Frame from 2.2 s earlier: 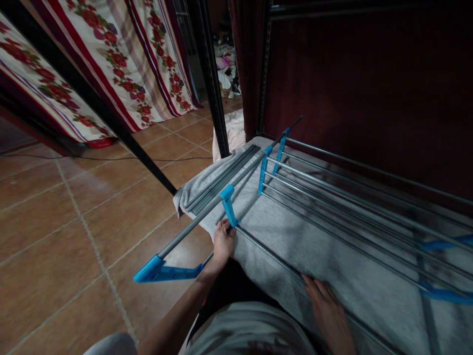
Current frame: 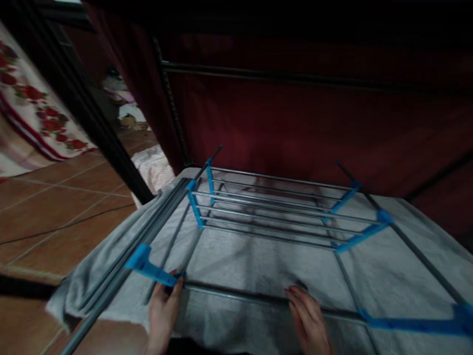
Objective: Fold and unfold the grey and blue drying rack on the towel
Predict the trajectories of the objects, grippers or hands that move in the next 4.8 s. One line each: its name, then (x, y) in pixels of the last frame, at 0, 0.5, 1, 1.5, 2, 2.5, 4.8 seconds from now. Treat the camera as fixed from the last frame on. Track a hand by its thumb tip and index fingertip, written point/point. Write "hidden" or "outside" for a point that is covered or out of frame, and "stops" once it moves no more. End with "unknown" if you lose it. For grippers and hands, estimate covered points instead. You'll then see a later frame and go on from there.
grey and blue drying rack: (262, 233) (266, 232) (265, 224) stops
grey metal rod: (268, 301) (271, 297) (266, 284) (266, 280) (267, 281) (267, 279) (259, 280)
right hand: (293, 309)/(286, 294) (375, 321)/(379, 315) (376, 295)/(368, 289) (363, 290)/(362, 285) (361, 295)/(358, 289) (362, 295)/(358, 289) unknown

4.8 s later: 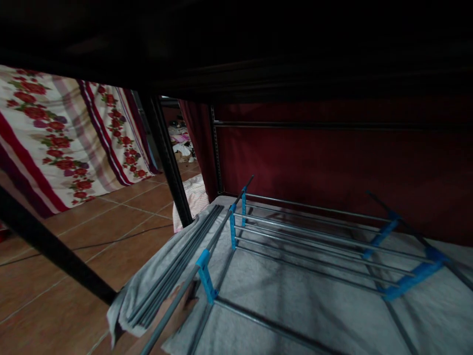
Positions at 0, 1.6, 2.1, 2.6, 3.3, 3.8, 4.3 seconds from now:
grey metal rod: hidden outside outside (292, 333) (305, 303) (293, 304) (294, 309)

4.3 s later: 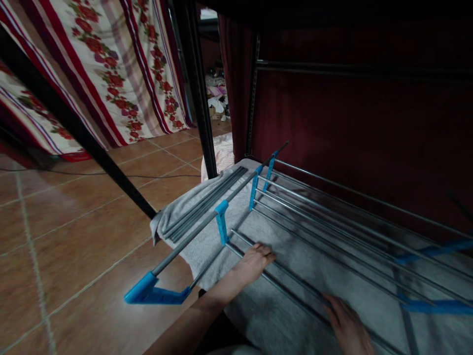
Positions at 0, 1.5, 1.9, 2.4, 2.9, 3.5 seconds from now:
grey metal rod: (296, 275) (297, 275) (297, 275) (298, 275) (300, 284) (300, 284)
left hand: (268, 261)/(275, 261) (268, 257)/(272, 258) (269, 258)/(272, 257) (272, 261)/(273, 260) (272, 266)/(277, 269) (262, 261)/(265, 261)

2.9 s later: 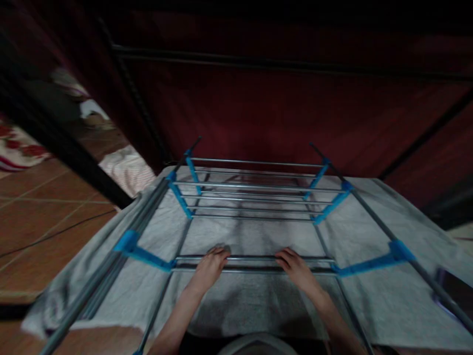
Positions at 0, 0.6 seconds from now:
left hand: (225, 261)/(232, 260) (211, 265)/(216, 262)

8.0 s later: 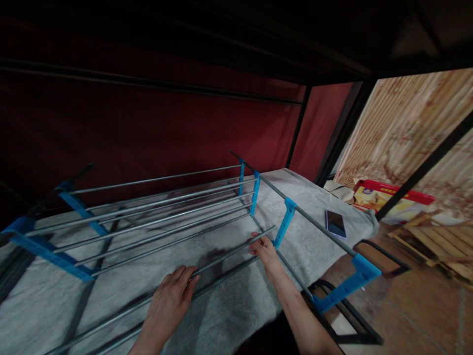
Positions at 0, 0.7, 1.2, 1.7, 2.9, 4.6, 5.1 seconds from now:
grey metal rod: (196, 272) (192, 279) (215, 270) (188, 284) (205, 276) (203, 281) (196, 276)
left hand: (196, 278)/(198, 273) (197, 280)/(203, 278) (209, 281)/(210, 277) (207, 280)/(211, 271) (211, 281)/(214, 274) (219, 284)/(220, 277) (179, 294)/(185, 278)
right hand: (252, 242)/(251, 237) (255, 240)/(255, 239) (261, 236)/(257, 231) (256, 238)/(256, 239) (263, 240)/(262, 240) unknown

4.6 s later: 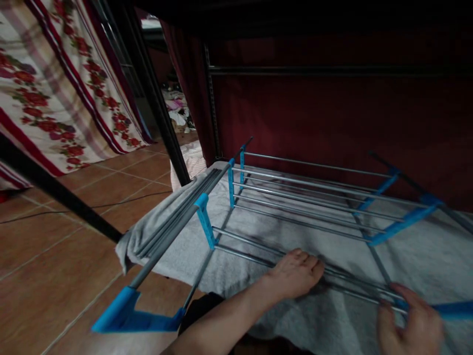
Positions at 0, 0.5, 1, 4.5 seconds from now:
left hand: (318, 277)/(319, 271) (289, 254)/(296, 246) (223, 239)/(224, 230) (221, 235)/(223, 226)

